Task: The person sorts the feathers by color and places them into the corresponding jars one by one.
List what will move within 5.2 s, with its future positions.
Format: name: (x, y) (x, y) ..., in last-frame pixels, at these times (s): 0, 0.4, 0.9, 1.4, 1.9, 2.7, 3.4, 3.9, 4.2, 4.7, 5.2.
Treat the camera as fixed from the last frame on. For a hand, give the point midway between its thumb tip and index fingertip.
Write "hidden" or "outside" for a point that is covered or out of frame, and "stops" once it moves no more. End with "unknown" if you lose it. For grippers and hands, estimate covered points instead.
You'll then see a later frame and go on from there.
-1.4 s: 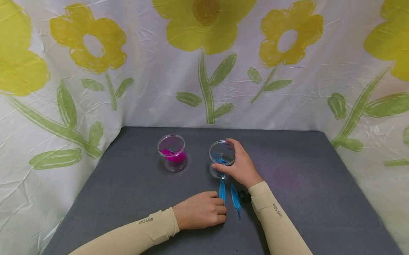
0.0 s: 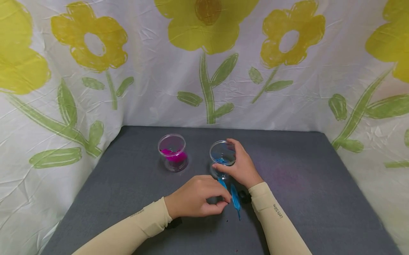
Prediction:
blue feather: (223, 185) (226, 178) (225, 161) (226, 156) hidden hidden hidden hidden hidden hidden hidden
left hand: (223, 202) (223, 186) (219, 157) (221, 150) (223, 153) (223, 161) (234, 198) (238, 215) (238, 218) (234, 218) (235, 213)

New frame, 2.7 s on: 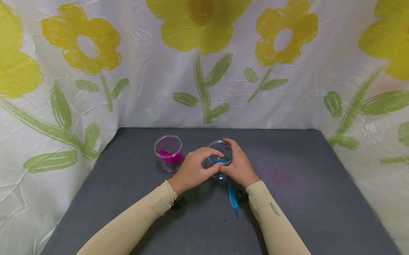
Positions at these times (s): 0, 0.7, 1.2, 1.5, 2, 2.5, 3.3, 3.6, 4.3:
blue feather: (233, 198) (233, 198) (233, 198) (233, 191) (234, 191) hidden hidden hidden (215, 158)
left hand: (219, 161) (230, 198) (235, 215) (235, 217) (232, 217) (231, 213) (220, 190) (210, 168) (212, 153)

